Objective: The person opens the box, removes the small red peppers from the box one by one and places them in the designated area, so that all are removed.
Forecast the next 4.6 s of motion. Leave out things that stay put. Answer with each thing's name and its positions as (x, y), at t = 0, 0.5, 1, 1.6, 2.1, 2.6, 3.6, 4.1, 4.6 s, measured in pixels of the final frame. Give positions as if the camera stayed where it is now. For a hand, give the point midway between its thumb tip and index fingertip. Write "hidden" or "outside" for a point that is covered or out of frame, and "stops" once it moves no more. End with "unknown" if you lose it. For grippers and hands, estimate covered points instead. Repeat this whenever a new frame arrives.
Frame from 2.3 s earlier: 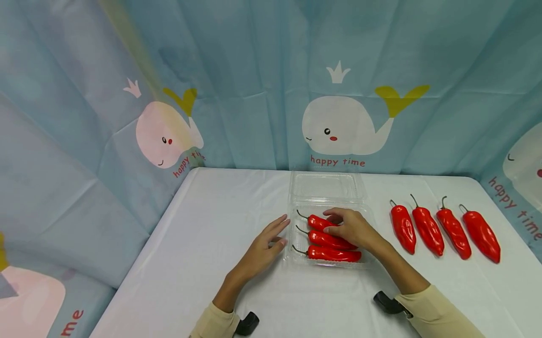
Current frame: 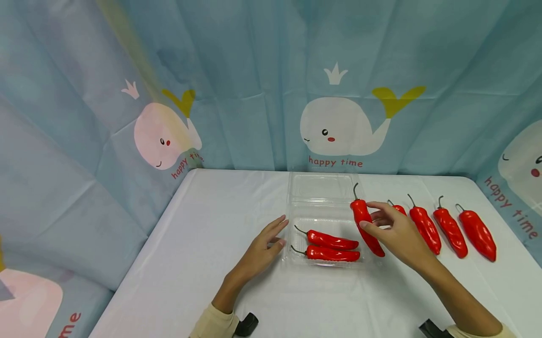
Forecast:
red pepper: (366, 227) (387, 239) (405, 253) (422, 271) (426, 281) (426, 280) (415, 278) stops
right hand: (361, 215) (382, 225) (402, 236) (419, 255) (422, 267) (421, 268) (426, 257) (424, 240) (410, 226)

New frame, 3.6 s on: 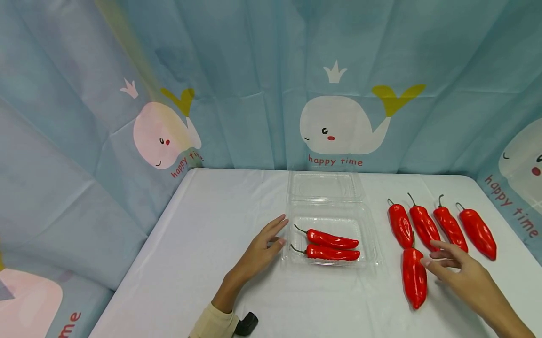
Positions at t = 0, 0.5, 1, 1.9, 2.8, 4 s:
right hand: (426, 256) (424, 239) (410, 225) (358, 218) (324, 225) (314, 236)

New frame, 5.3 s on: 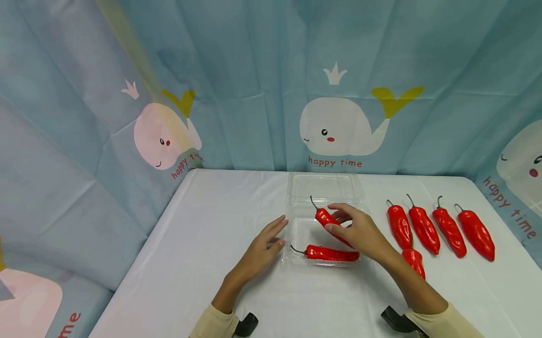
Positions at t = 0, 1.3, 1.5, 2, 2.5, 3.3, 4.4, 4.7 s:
red pepper: (335, 228) (415, 248) (427, 254) (448, 272) (454, 287) stops
right hand: (323, 218) (410, 228) (422, 232) (447, 250) (454, 271) (450, 276) (453, 247) (443, 237)

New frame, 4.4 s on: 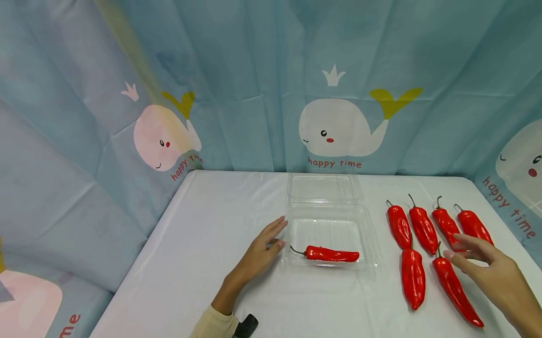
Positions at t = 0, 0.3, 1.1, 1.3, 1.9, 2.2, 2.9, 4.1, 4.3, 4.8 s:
red pepper: (331, 255) (331, 255) (331, 255) (331, 255) (331, 255) (331, 255) (330, 255) (329, 247) (332, 241) (358, 232)
right hand: (452, 247) (443, 237) (379, 226) (365, 227) (335, 233) (325, 235) (315, 246) (316, 244) (319, 236) (347, 224)

